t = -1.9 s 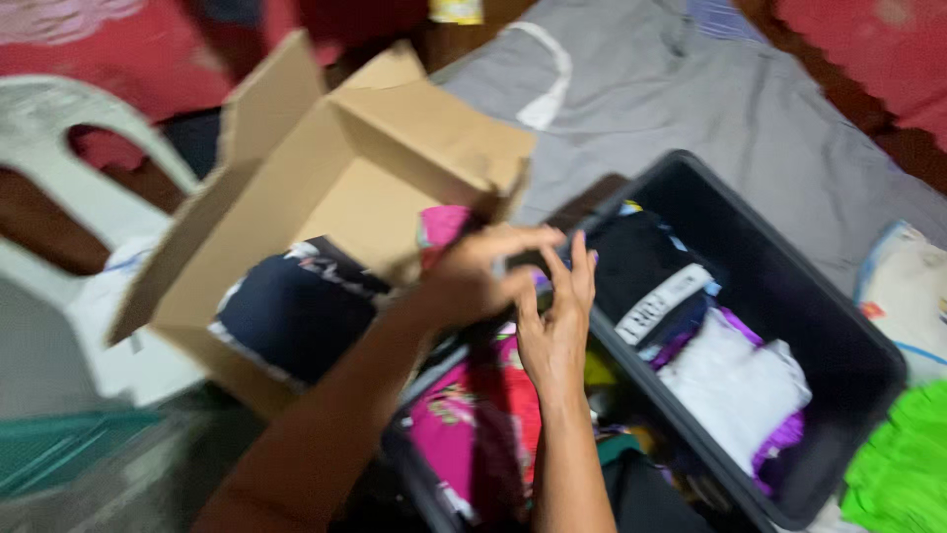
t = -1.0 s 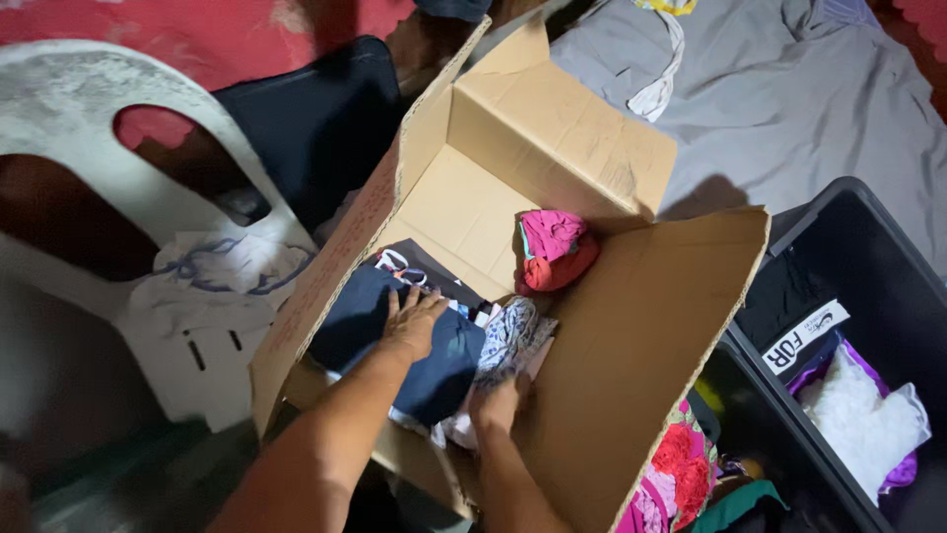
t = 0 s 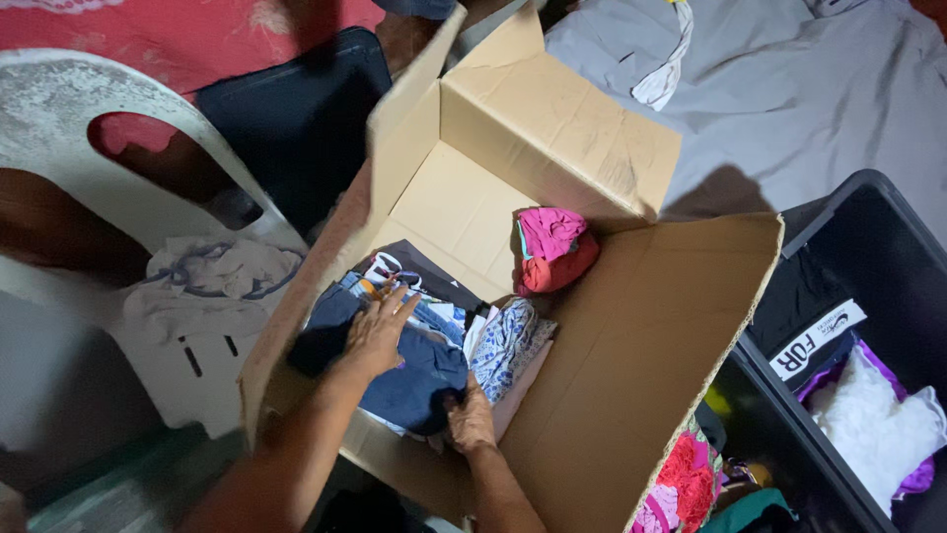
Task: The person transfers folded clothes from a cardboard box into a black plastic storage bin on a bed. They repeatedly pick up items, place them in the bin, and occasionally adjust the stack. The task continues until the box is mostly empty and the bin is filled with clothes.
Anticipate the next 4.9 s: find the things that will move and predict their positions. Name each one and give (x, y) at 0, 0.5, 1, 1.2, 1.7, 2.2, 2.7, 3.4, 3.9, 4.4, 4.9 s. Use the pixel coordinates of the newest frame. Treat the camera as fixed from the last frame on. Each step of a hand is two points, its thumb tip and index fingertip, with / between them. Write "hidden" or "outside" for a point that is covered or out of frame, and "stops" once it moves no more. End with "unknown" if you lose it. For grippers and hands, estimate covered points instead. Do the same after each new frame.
folded clothes stack with navy garment on top: (385, 360) (392, 357) (392, 374) (389, 376) (390, 381) (414, 407) (449, 439) outside outside outside outside
left hand: (401, 362)/(417, 294) (390, 359)/(416, 324) (383, 394)/(402, 362) (375, 404)/(397, 368) (368, 401)/(397, 373) (379, 417)/(390, 349) (388, 469)/(430, 407) outside/(594, 483) outside outside outside
right hand: (446, 399)/(457, 373) (448, 415)/(459, 384) (466, 383)/(434, 385) (444, 397)/(435, 380) (430, 416)/(434, 393) (480, 408)/(482, 406) (454, 384)/(424, 373) (595, 450)/(537, 405) outside/(702, 499) outside outside

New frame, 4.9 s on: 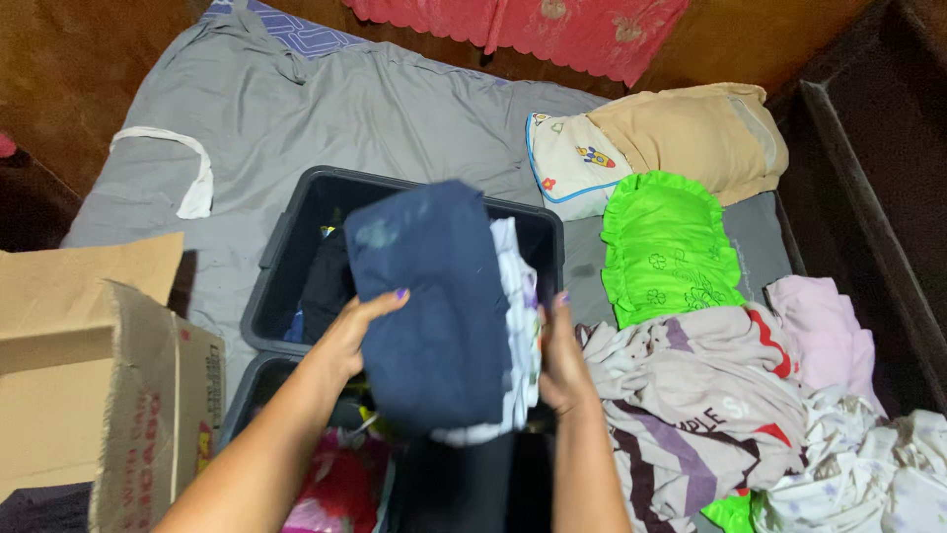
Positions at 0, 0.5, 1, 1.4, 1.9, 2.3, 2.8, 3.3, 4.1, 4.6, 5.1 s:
folded clothes stack with navy garment on top: (440, 308) (489, 295) (496, 298) (499, 302) (497, 296) (490, 298) (493, 273) stops
left hand: (400, 299)/(412, 289) (484, 291)/(448, 263) (476, 316)/(467, 282) (476, 361)/(472, 299) (471, 331)/(460, 275) (424, 410)/(416, 394) (417, 374)/(410, 377) (308, 353)/(304, 325) outside outside outside
right hand: (547, 295)/(505, 301) (515, 314)/(545, 295) (497, 294)/(503, 267) (494, 313)/(511, 288) (492, 314)/(512, 291) (497, 334)/(510, 312) (471, 370)/(477, 346) (401, 352)/(410, 322) (55, 463)/(62, 439) outside outside

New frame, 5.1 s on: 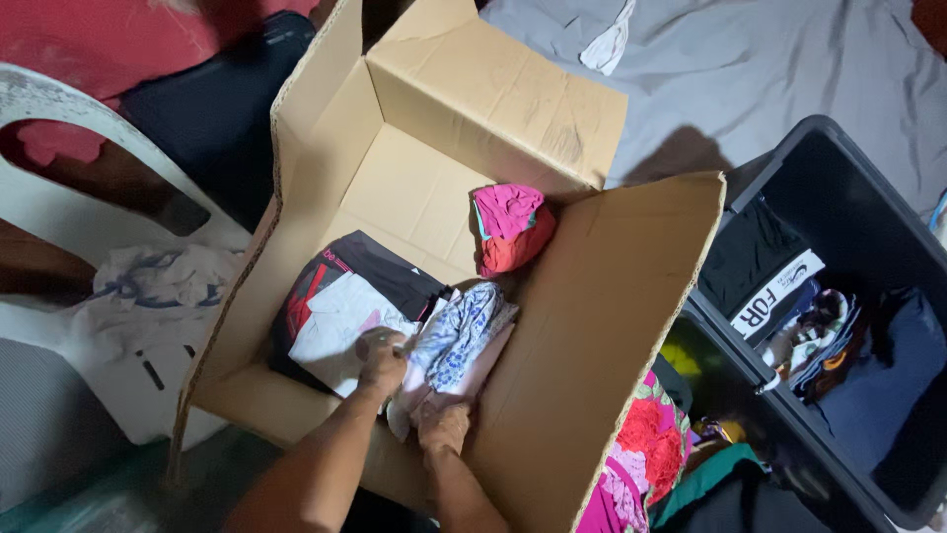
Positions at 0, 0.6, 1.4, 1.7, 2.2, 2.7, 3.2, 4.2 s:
folded blue floral and pale pink clothes stack: (456, 352) (456, 343) (442, 358) (430, 355) (420, 363) (426, 299) (466, 325) (919, 344)
left hand: (404, 353)/(398, 329) (463, 370)/(446, 328) (424, 379)/(414, 335) (416, 366)/(414, 349) (410, 366)/(409, 373) (402, 310)/(412, 291) (401, 292)/(416, 238) outside
right hand: (427, 399)/(454, 402) (438, 390)/(449, 381) (438, 393)/(447, 400) (435, 397)/(455, 387) (378, 399)/(396, 379) (464, 317)/(510, 288) (634, 334)/(517, 297) outside

